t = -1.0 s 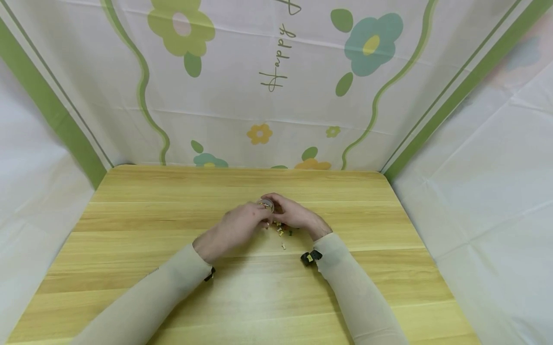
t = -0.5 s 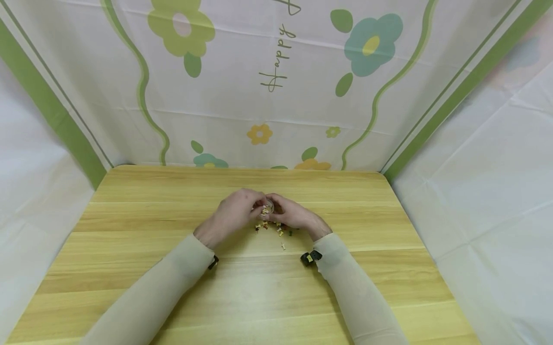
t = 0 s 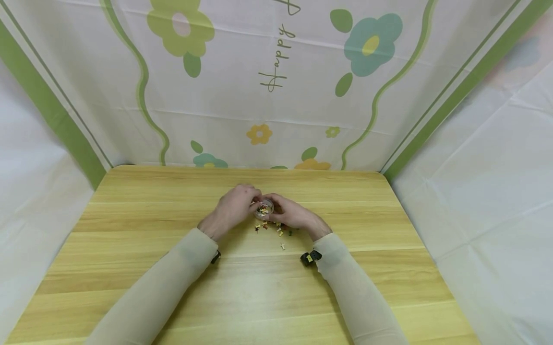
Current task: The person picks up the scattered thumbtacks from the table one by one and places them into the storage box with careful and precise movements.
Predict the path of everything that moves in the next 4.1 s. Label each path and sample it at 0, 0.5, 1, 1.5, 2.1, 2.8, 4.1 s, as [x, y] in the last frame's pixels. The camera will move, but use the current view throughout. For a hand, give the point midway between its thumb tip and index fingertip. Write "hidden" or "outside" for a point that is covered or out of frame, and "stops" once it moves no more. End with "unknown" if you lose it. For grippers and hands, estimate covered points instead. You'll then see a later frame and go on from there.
left hand: [260, 205] [259, 206] [269, 220] [281, 241] [283, 248] [278, 253] [266, 218]

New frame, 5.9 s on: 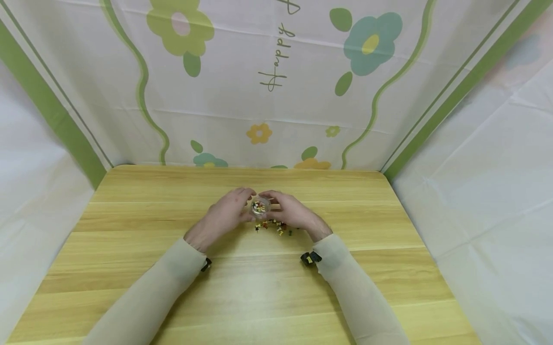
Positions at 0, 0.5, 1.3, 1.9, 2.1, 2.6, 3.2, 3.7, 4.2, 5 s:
small round clear storage box: [259, 208] [249, 216] [234, 235] stops
red thumbtack: [265, 226] [265, 226] [265, 226] hidden hidden hidden [241, 232] hidden hidden hidden
left hand: [255, 208] [250, 216] [235, 240] stops
right hand: [259, 206] [252, 212] [265, 227] [264, 225] [263, 225] [260, 227] [238, 237] [239, 234] [253, 230] [256, 224]

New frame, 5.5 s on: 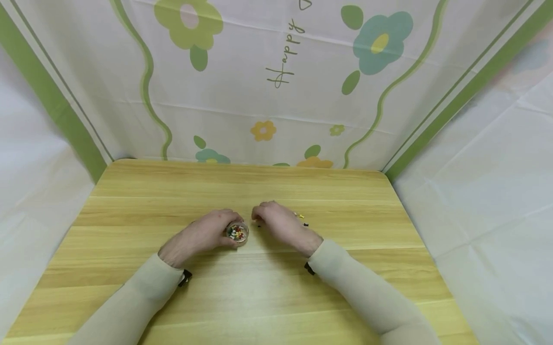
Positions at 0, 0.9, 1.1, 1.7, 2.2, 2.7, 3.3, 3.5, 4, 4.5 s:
yellow thumbtack: [254, 219] [244, 225] hidden hidden hidden hidden hidden hidden hidden hidden
black thumbtack: [259, 226] [259, 226] [259, 226] [259, 226] [258, 225] [255, 223] [249, 223] [245, 225] hidden hidden
right hand: [254, 223] [243, 228] [250, 222] [257, 225] [256, 227] [255, 226] [248, 226] [244, 228] [240, 229] [256, 221]

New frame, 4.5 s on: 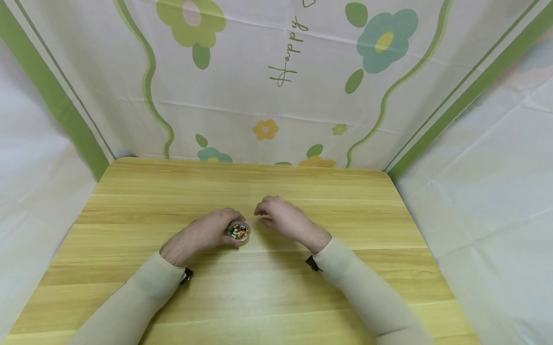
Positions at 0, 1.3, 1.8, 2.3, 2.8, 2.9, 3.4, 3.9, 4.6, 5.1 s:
yellow thumbtack: hidden hidden [253, 191] [253, 191] [253, 191] [253, 191] [255, 188] [251, 197] [246, 218] hidden
right hand: [257, 220] [265, 220] [254, 219] [259, 201] [254, 187] [250, 187] [254, 192] [251, 199] [246, 222] [245, 233]

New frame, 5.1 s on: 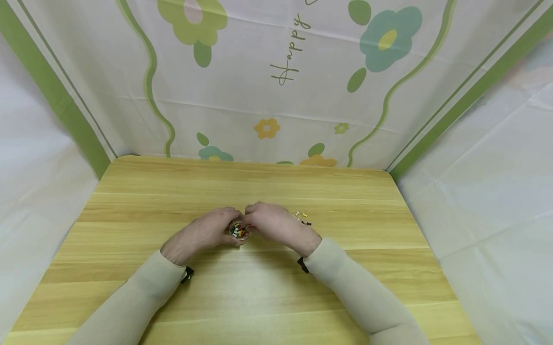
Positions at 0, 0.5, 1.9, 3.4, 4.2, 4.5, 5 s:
right hand: [246, 233] [245, 233] [276, 214] unknown

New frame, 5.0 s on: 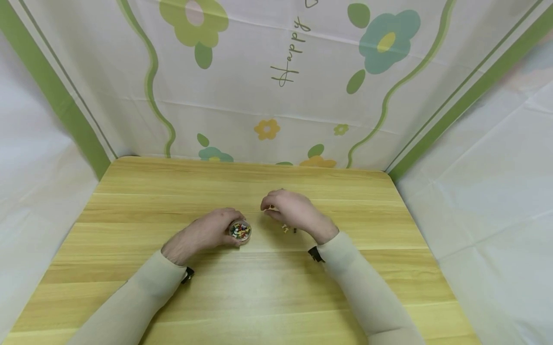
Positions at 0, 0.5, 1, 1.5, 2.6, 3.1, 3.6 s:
yellow thumbtack: [280, 218] [280, 218] [279, 217] [278, 217] [252, 224] [244, 230] hidden
right hand: [263, 214] [277, 216] [280, 221] [279, 218] [251, 226] [244, 232] [256, 227]

